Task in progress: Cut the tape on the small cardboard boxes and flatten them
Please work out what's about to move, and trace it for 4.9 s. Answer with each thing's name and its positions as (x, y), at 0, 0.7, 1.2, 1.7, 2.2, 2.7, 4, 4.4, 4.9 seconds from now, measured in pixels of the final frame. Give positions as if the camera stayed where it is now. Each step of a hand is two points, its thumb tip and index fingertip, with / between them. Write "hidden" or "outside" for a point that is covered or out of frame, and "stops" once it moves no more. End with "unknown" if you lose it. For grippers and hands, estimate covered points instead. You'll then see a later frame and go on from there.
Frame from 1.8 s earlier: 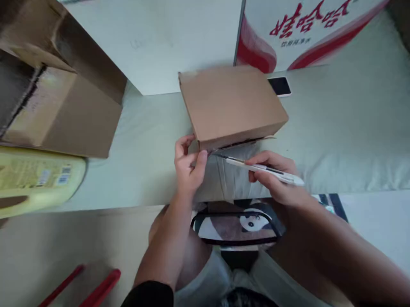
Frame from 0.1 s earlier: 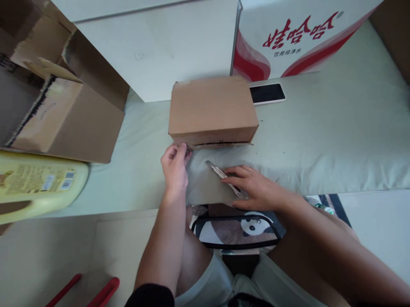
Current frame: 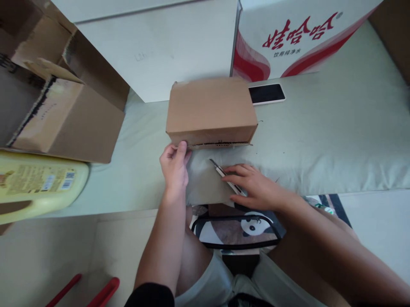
small brown cardboard box: (212, 113) (200, 112) (220, 120) (218, 119) (219, 123) (219, 126) (214, 131) stops
left hand: (185, 141)/(179, 154) (169, 139)/(169, 144) (166, 137)/(175, 137) (171, 139)/(177, 140) (169, 139)/(174, 139) (169, 140)/(173, 140) (166, 143)/(170, 142) (165, 144)/(168, 145) (165, 145)/(167, 148)
right hand: (230, 196)/(220, 182) (250, 160)/(247, 154) (248, 165)/(246, 147) (264, 154)/(265, 134) (266, 151)/(271, 130) (265, 151)/(271, 130) (260, 153)/(264, 136) (256, 154)/(262, 139) (255, 154)/(260, 144)

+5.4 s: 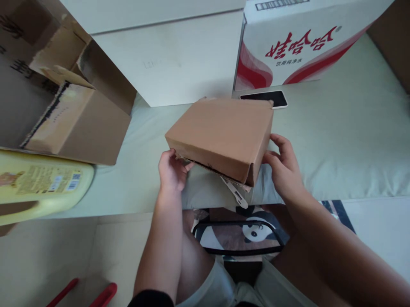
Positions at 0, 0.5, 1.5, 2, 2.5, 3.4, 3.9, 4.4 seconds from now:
small brown cardboard box: (222, 140) (224, 146) (226, 146) (206, 116) (200, 122) (207, 120) (209, 145) (215, 162)
white utility knife: (234, 190) hidden hidden (227, 182) (235, 170) (264, 146) (267, 156) (267, 156)
left hand: (173, 148)/(175, 152) (173, 148)/(175, 152) (185, 150)/(181, 152) (168, 144)/(168, 145) (171, 143)/(165, 163) (167, 143)/(169, 153) (145, 146)/(155, 146) (157, 143)/(168, 146)
right hand: (263, 155)/(267, 136) (268, 152)/(267, 134) (271, 146)/(275, 141) (230, 181)/(228, 172) (233, 175)/(228, 171) (262, 153)/(261, 150) (263, 154)/(257, 142) (249, 195)/(245, 177)

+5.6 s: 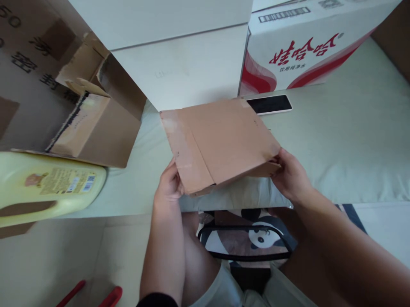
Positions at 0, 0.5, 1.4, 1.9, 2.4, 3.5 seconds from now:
small brown cardboard box: (221, 145) (225, 158) (204, 139) (245, 120) outside hidden
small taped cardboard box: (96, 128) (96, 128) (96, 128) (96, 128) (96, 128) (64, 143)
right hand: (273, 149)/(269, 160) (279, 154)/(278, 167) (281, 155)/(264, 158) (290, 159)/(289, 171) outside (62, 165)/(59, 155)

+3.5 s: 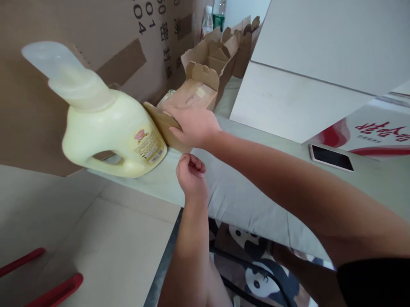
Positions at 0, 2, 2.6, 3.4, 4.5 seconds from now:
white utility knife: (346, 208) (346, 208) (346, 208) (377, 216) hidden
small taped cardboard box: (183, 109) (364, 165) (344, 190) (335, 190) (335, 190)
right hand: (171, 127)/(166, 117) (369, 238)/(376, 192) (344, 217)/(332, 204) (386, 216)/(369, 214) unknown

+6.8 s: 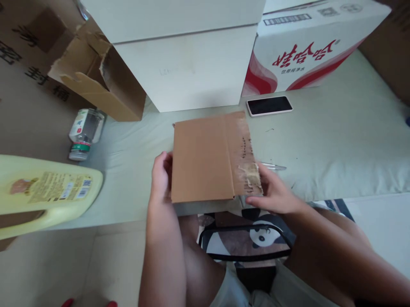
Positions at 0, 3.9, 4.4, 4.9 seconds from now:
small taped cardboard box: (211, 158) (226, 171) (238, 151) hidden
left hand: (164, 150)/(179, 155) (180, 158)/(186, 168) (175, 149)/(179, 150) (181, 149)/(185, 152)
right hand: (245, 201)/(239, 161) (296, 137)/(277, 149) (298, 157)/(295, 162) unknown

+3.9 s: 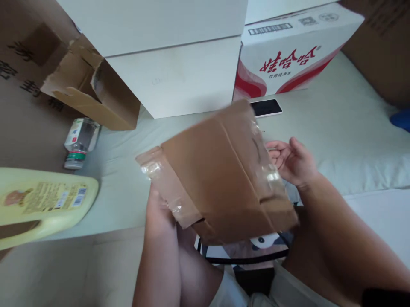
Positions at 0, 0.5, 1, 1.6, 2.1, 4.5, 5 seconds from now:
small taped cardboard box: (218, 175) (228, 155) hidden hidden hidden hidden hidden
small cardboard box with open flaps: (93, 88) (93, 88) (93, 88) (93, 88) (126, 133) (213, 151) (203, 177)
left hand: (172, 165)/(178, 174) (168, 156)/(172, 156) (174, 156)/(178, 158) (113, 178)/(126, 178) (83, 199)/(91, 197) (182, 169)/(188, 186) (177, 164)/(177, 158)
right hand: (280, 141)/(265, 151) (282, 160)/(282, 164) unknown

